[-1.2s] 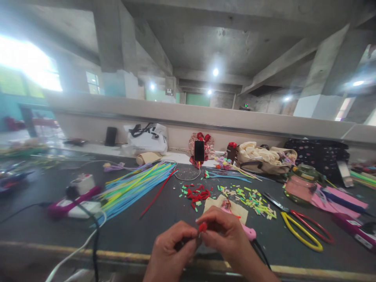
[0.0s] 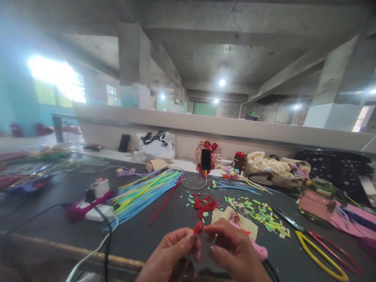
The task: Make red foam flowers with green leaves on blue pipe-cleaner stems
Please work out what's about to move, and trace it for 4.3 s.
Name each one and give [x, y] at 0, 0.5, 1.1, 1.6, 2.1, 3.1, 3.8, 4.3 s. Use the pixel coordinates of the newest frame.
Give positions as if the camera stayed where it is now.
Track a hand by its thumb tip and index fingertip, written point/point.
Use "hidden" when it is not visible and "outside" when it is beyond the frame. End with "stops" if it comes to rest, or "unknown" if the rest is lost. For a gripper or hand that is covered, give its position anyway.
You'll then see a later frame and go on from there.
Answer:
blue pipe-cleaner stem with red flower: [190, 251] [176, 256] [173, 254] [173, 251] [174, 250] [172, 250] [173, 252] [173, 254]
small red foam petal: hidden hidden hidden hidden [205, 202] [190, 223] [185, 221] [185, 221]
left hand: [197, 235]/[197, 249] [190, 228]/[186, 238] [189, 215]/[186, 222] [187, 214]/[183, 221] [187, 214]/[184, 222] [184, 217]/[182, 223] [183, 217]/[182, 229] [183, 217]/[181, 231]
right hand: [210, 250]/[204, 237] [230, 220]/[226, 221] [214, 201]/[216, 202] [210, 199]/[209, 195] [204, 198]/[204, 195] [195, 227]/[195, 231] [185, 223]/[187, 227] [186, 223]/[187, 226]

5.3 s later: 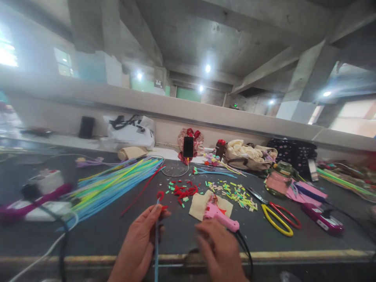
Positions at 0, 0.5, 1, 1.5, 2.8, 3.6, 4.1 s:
blue pipe-cleaner stem with red flower: [157, 239] [182, 242] [181, 241] [190, 232] [143, 201] [131, 207] [131, 207]
pink hot glue gun: [217, 214] [215, 212] [233, 197] [250, 189] [221, 203] [189, 203] [197, 200]
left hand: [164, 207]/[163, 210] [202, 198]/[201, 206] [205, 201]/[201, 208] [205, 201]/[202, 209] [175, 195]/[177, 193] [196, 204]/[198, 201] [199, 200]/[202, 200]
right hand: [197, 237]/[194, 231] [219, 219]/[217, 213] [234, 197]/[227, 201] [252, 188]/[244, 190] [226, 214]/[222, 208] [207, 222]/[208, 199] [216, 217]/[213, 232]

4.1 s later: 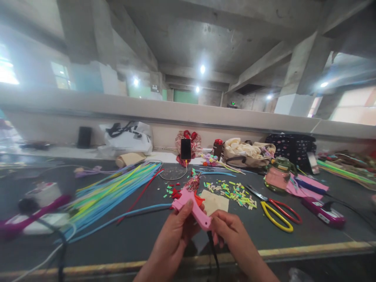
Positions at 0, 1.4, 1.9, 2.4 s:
pink hot glue gun: [191, 203] [191, 204] [188, 202] [180, 202]
left hand: [193, 202]/[196, 203] [196, 212]/[200, 202] [194, 212]/[194, 199] [190, 214]/[190, 203]
right hand: [210, 219]/[208, 235] [215, 207]/[210, 227] [205, 207]/[201, 218] [194, 217]/[188, 238]

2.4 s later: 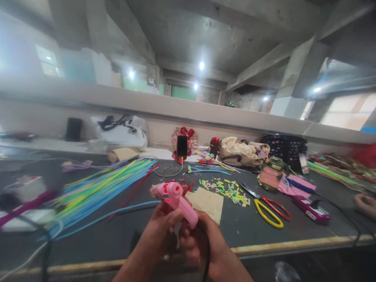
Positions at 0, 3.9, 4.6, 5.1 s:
long translucent glue stick: hidden hidden [230, 165] [234, 155]
right hand: [189, 214]/[183, 235] [204, 162]/[204, 160] [203, 167]/[203, 164] [208, 150]/[209, 148]

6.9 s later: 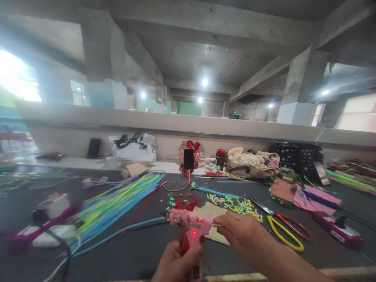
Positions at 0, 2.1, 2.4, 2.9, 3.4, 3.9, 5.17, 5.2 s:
blue pipe-cleaner stem with red flower: [129, 228] [129, 228] [129, 228] [130, 231] [140, 220] [155, 233] [178, 243] [178, 243]
pink hot glue gun: [194, 229] [229, 236] [237, 233] [238, 233] [237, 228] [251, 226] [243, 219] [243, 218]
long translucent glue stick: [235, 227] [261, 251] [276, 246] [276, 253] [281, 255] [302, 267] [298, 251] [298, 251]
left hand: [201, 247]/[199, 256] [228, 274]/[230, 257] [159, 229]/[167, 220] [158, 225]/[164, 220] [164, 205]/[166, 205] [168, 203]/[172, 202] [192, 204]/[195, 204] [192, 205]/[195, 205]
right hand: [220, 228]/[215, 231] [231, 254]/[227, 253] [238, 250]/[236, 250] [236, 245]/[236, 247] [239, 241]/[239, 246] [249, 235]/[248, 237] [243, 225]/[241, 228] [242, 225]/[240, 228]

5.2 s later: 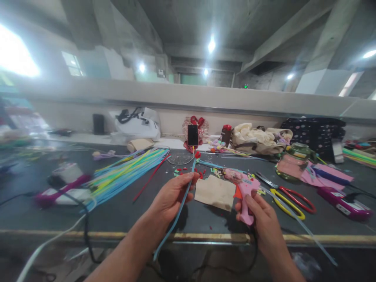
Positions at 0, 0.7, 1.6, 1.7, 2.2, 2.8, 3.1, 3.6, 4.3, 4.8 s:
blue pipe-cleaner stem with red flower: [180, 208] [190, 212] [193, 210] [193, 210] [193, 209] [194, 208] [193, 209] [170, 219] [169, 245] [147, 239]
pink hot glue gun: [246, 190] [242, 184] [238, 186] [239, 186] [238, 187] [242, 184] [240, 187] [227, 191] stops
long translucent glue stick: [300, 221] [324, 221] [316, 216] [319, 217] [321, 219] [327, 220] [325, 219] [261, 176] [255, 181] [255, 181]
left hand: [194, 176]/[197, 176] [204, 184]/[206, 183] [206, 185]/[207, 187] [206, 184]/[206, 187] [206, 184]/[206, 187] [207, 184]/[206, 187] [205, 184]/[205, 188] [182, 197]/[183, 196] [184, 210]/[187, 209] [166, 206]/[169, 205]
right hand: [245, 196]/[243, 199] [238, 188]/[237, 192] [235, 193]/[235, 197] [234, 194]/[234, 197] [235, 193]/[234, 196] [238, 191]/[237, 195] [238, 194]/[237, 198] [229, 193]/[234, 202] outside outside

